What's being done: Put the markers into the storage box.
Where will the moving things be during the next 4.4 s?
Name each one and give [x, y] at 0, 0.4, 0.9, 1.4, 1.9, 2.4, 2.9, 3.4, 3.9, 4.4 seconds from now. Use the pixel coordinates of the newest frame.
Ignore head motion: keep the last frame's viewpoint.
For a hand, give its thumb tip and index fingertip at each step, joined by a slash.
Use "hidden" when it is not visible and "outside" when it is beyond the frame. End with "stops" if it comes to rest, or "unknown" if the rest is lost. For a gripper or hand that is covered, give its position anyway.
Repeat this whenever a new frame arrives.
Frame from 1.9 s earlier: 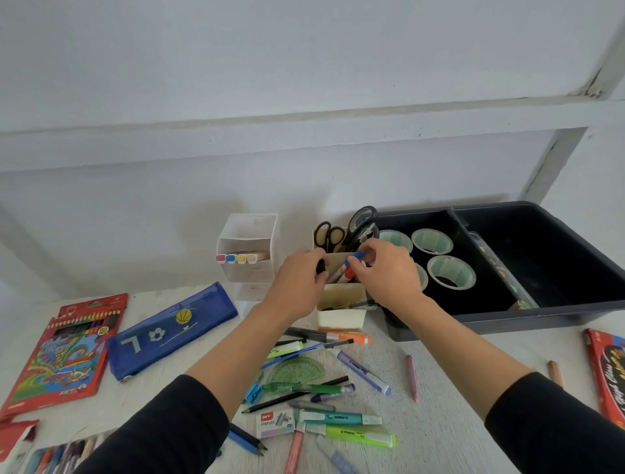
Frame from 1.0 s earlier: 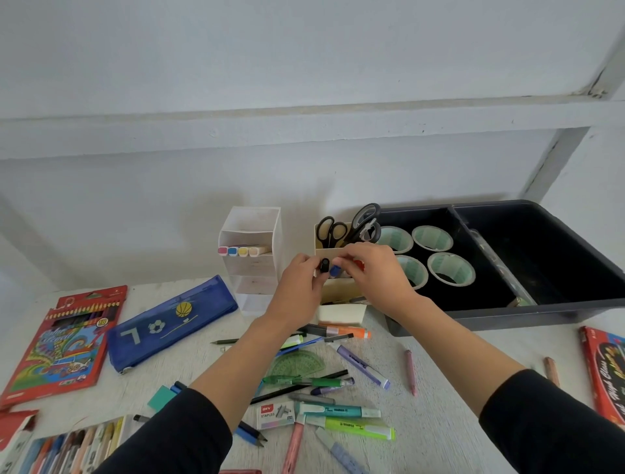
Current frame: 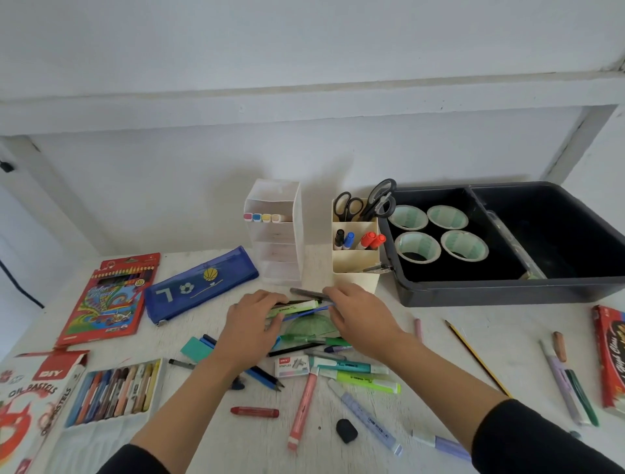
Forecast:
blue pencil case: [200, 284] [200, 284] [202, 279] [199, 279] [185, 296] [177, 303] [181, 291] [192, 283] [197, 287] [202, 290]
small grey translucent ruler: [309, 293] [307, 300] [288, 286] [254, 286] [198, 297] [179, 314] hidden hidden hidden hidden
left hand: [280, 311]/[288, 298] [261, 318]/[270, 315] [202, 298]/[205, 276] [191, 294]/[191, 295] [159, 289]/[174, 284] [148, 312]/[161, 279] [149, 298]/[170, 272] [159, 294]/[176, 272] [162, 304]/[178, 283] [171, 313]/[189, 293]
right hand: [332, 302]/[326, 291] [336, 310]/[323, 297] [311, 289]/[301, 279] [270, 285]/[265, 278] [221, 295]/[210, 289] [201, 298]/[186, 297] [197, 282]/[183, 278] [228, 366]/[231, 360] [218, 367]/[221, 364] [239, 351]/[239, 354]

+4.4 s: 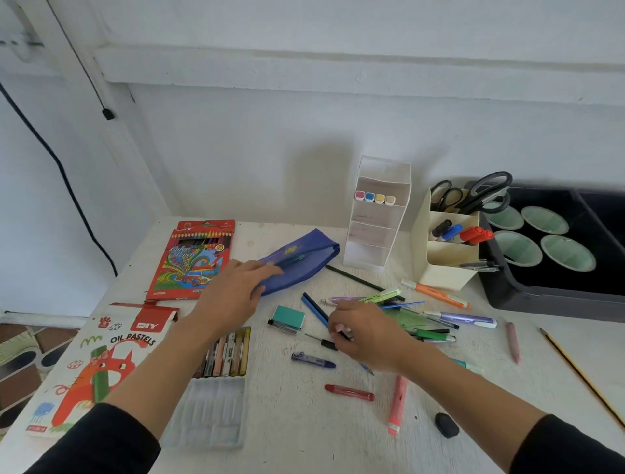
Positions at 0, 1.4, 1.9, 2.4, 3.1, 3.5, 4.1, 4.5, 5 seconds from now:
blue pencil case: [291, 263] [272, 272] stops
teal eraser: [288, 318] [340, 267] [357, 255] stops
orange highlighter: [436, 294] [436, 294] [436, 294] [436, 294] [436, 294] [435, 294] [433, 293] [483, 305] [513, 325]
purple highlighter: [464, 319] [464, 319] [464, 319] [464, 319] [464, 319] [464, 319] [464, 319] [474, 318] [477, 317]
left hand: [262, 283]/[280, 265] [341, 267]/[341, 261] [356, 266]/[358, 259] [355, 262]/[342, 245] [352, 255]/[354, 255] [353, 266]/[355, 248] [439, 308]/[438, 307] [462, 315]/[468, 305] [472, 319]/[476, 314]
right hand: [332, 329]/[330, 332] [375, 275]/[378, 266] [381, 252]/[387, 237] [388, 254]/[385, 243] [384, 256]/[385, 241] [421, 304]/[418, 295] [464, 306]/[450, 297] [522, 342]/[511, 319] [521, 326]/[518, 314]

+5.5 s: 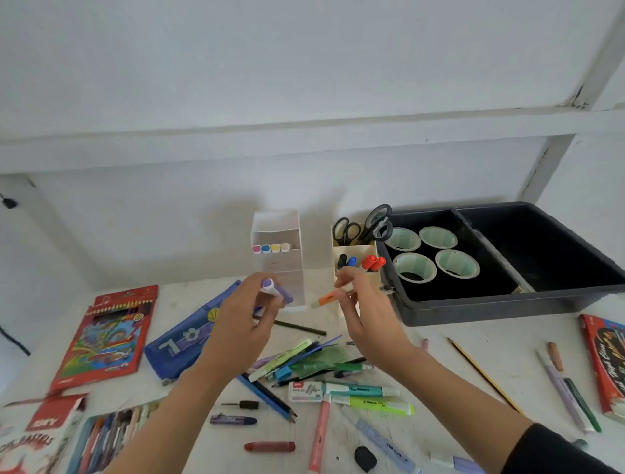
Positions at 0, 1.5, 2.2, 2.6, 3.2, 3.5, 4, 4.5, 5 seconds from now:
orange highlighter: [332, 296] [276, 269] [269, 270] stops
purple highlighter: [276, 290] [257, 268] hidden hidden [262, 272] stops
pastel green highlighter: [281, 359] [281, 359] [281, 359] [281, 359] [281, 359] [281, 359] [293, 343] [305, 281] [280, 271]
lilac pen: [264, 362] [264, 362] [264, 362] [264, 362] [264, 362] [267, 360] [273, 357] [278, 355] [278, 355]
left hand: [277, 297]/[280, 292] [261, 271]/[261, 259] [260, 266]/[259, 254] [260, 269]/[260, 258] [259, 306]/[261, 301] [269, 351]/[275, 342] [257, 362]/[264, 356] [241, 258]/[241, 245] [264, 243]/[266, 229]
right hand: [338, 289]/[334, 277] [272, 275]/[269, 265] [268, 274]/[262, 261] [271, 275]/[262, 262] [297, 296]/[289, 286] [292, 357]/[287, 332] [313, 343]/[305, 337] [319, 287]/[313, 288] [277, 281]/[275, 266]

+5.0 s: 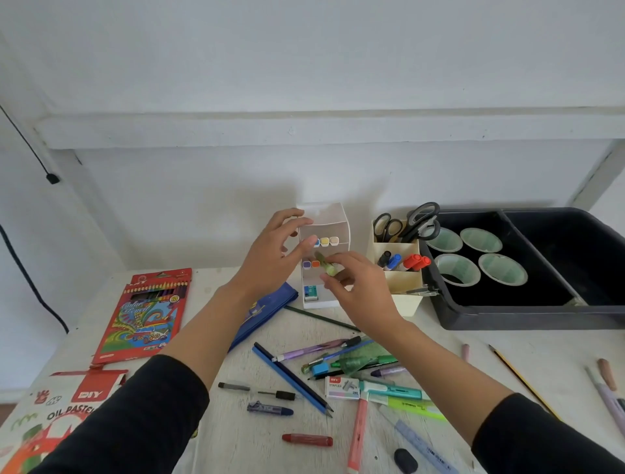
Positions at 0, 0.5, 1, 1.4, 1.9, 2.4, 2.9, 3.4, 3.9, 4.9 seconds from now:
neon yellow-green highlighter: [410, 407] [410, 407] [410, 407] [410, 407] [410, 407] [410, 407] [417, 418] [370, 347] [324, 284] [315, 267]
teal highlighter: [396, 391] [396, 391] [396, 391] [396, 391] [412, 376] [425, 363] [437, 370] [413, 327] [378, 296] [348, 272]
left hand: [313, 235]/[314, 220] [313, 238]/[314, 221] [311, 237]/[314, 219] [312, 248]/[301, 215] [323, 379]/[332, 351] [382, 397]/[391, 389] [410, 414]/[412, 393] [357, 354]/[365, 345] [323, 291]/[331, 283] [314, 267]/[318, 257]
right hand: [323, 274]/[321, 260] [316, 267]/[316, 255] [318, 262]/[319, 255] [338, 289]/[331, 263] [370, 388]/[361, 363] [418, 367]/[417, 355] [445, 379]/[441, 372] [406, 343]/[407, 316] [362, 302]/[374, 286] [341, 274]/[341, 264]

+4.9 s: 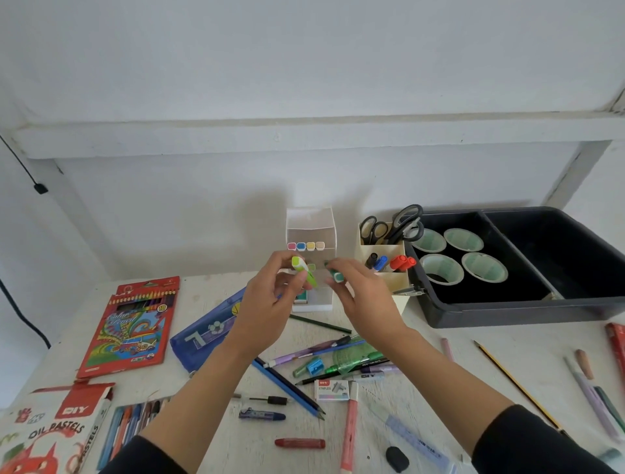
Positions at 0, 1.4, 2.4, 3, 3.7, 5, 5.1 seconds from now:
neon yellow-green highlighter: [304, 271] [321, 281] [321, 274] [320, 274] [322, 271] stops
left hand: [302, 271]/[306, 261] [317, 282]/[329, 270] [325, 276]/[324, 263] [321, 277]/[314, 265] [314, 268]/[276, 240] [312, 266]/[294, 250] [311, 266]/[294, 253]

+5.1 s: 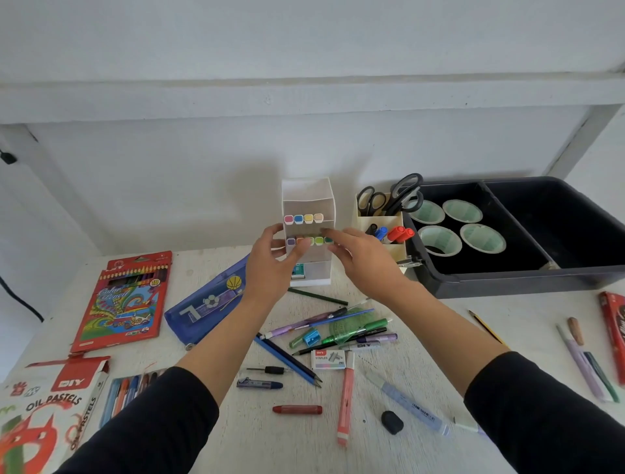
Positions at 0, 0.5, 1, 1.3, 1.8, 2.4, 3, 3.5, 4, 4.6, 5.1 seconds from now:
pink highlighter: [346, 400] [346, 406] [337, 360] [348, 254] [355, 210] [329, 229] [329, 213] [333, 218] [330, 216] [328, 217] hidden
left hand: [307, 237]/[289, 225] [281, 243]/[278, 229] [288, 235]/[278, 209] [288, 210]/[280, 184] [296, 209]/[298, 195] [297, 207]/[298, 194] [296, 208]/[298, 195] [297, 209]/[299, 196] [297, 210]/[300, 198] [296, 212]/[289, 205] [299, 212]/[293, 208]
right hand: [332, 244]/[322, 230] [363, 383]/[339, 387] [337, 365]/[326, 361] [349, 255]/[344, 232] [359, 214]/[363, 199] [336, 227]/[327, 218] [326, 213]/[331, 208] [329, 220]/[330, 216] [329, 211]/[337, 190] [328, 212]/[328, 207] [333, 215]/[332, 210]

